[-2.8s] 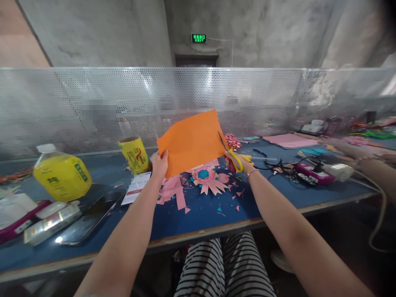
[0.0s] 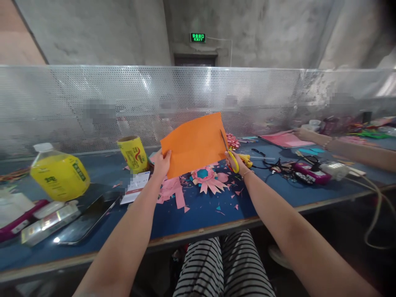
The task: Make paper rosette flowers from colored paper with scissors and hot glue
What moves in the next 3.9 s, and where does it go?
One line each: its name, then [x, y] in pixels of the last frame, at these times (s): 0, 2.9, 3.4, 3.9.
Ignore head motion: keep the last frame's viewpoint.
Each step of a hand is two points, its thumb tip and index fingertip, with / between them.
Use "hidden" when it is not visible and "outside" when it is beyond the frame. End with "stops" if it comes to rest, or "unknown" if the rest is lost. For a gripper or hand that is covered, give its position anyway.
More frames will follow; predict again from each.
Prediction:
scissors with yellow and red handles: [229, 154] [231, 154] [232, 155] [231, 174]
right hand: [222, 152]/[227, 156] [225, 151]/[224, 156] [227, 150]/[227, 157] [228, 173]/[232, 171]

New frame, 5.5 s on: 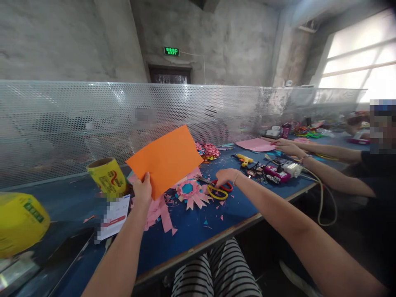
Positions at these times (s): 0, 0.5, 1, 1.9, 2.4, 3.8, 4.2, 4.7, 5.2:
orange paper sheet: [166, 160] [164, 155] [166, 157] [172, 159] [173, 159] [179, 167] [181, 167] [183, 170] [183, 172]
scissors with yellow and red handles: [215, 188] [214, 179] [215, 175] [218, 167] stops
left hand: [148, 172]/[147, 172] [146, 170]/[143, 167] [147, 170]/[143, 166] [149, 170]/[151, 169] [150, 170]/[151, 170] [156, 171]/[156, 168] [156, 171]/[157, 169] [161, 172]/[161, 170] [163, 173]/[163, 172]
right hand: [215, 189]/[221, 186] [212, 177]/[215, 180] unknown

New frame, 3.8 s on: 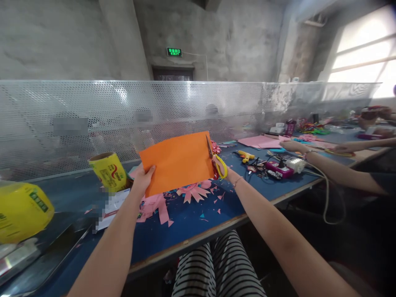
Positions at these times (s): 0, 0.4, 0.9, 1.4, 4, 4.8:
orange paper sheet: [178, 163] [180, 162] [181, 165] [181, 167] hidden [159, 176]
scissors with yellow and red handles: [215, 162] [215, 161] [218, 162] [218, 161] [213, 160] [202, 170]
long orange paper strip: hidden hidden hidden hidden [210, 167] [192, 177]
right hand: [211, 155]/[204, 160] [210, 155]/[204, 159] [212, 153]/[203, 157] [212, 154]/[205, 159] [207, 164]/[214, 158] [199, 183]/[201, 172]

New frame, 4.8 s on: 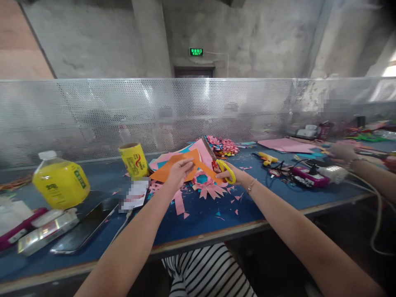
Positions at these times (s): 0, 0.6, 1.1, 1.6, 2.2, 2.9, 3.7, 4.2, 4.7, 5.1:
scissors with yellow and red handles: [220, 166] [218, 166] [227, 161] [229, 163] [232, 160] [226, 172] [227, 167] [222, 167] stops
long orange paper strip: [209, 172] [209, 175] [213, 165] [210, 172] [205, 154] [192, 155] [211, 149] [213, 148] [212, 147] [215, 159]
left hand: [193, 163]/[192, 160] [197, 177]/[198, 168] [190, 166]/[188, 165] [200, 178]/[198, 181] [188, 167]/[188, 172] [187, 158]/[187, 163] [195, 163]/[193, 167] [192, 160]/[192, 165] [190, 164]/[188, 161] [182, 164]/[179, 162]
right hand: [215, 178]/[218, 168] [220, 181]/[216, 169] [225, 172]/[224, 160] [221, 171]/[222, 162] [222, 163]/[228, 158] [215, 177]/[216, 175] [214, 173]/[216, 171] [213, 171]/[217, 171] [215, 168]/[219, 169] [219, 168]/[224, 166]

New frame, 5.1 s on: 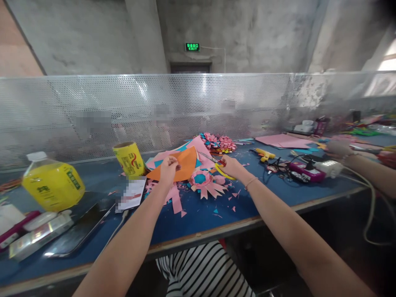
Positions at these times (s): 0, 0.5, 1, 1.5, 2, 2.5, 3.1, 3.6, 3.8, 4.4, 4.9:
scissors with yellow and red handles: [218, 167] [233, 170] [227, 176] stops
yellow hot glue gun: [265, 153] [265, 153] [263, 153] [263, 154] hidden hidden [216, 150] [213, 152] stops
long orange paper strip: [212, 156] [216, 170] stops
short orange paper piece: [181, 158] [182, 161] [187, 161] [189, 162] [185, 162] [186, 161] [192, 166] stops
left hand: [178, 163]/[176, 161] [181, 167]/[183, 162] [187, 165]/[183, 166] [190, 163]/[189, 164] [187, 165]/[183, 163] [188, 165]/[184, 163] [190, 170]/[190, 171] stops
right hand: [216, 166]/[221, 163] [231, 166]/[233, 167] [258, 157]/[269, 155] [259, 159]/[263, 156] unknown

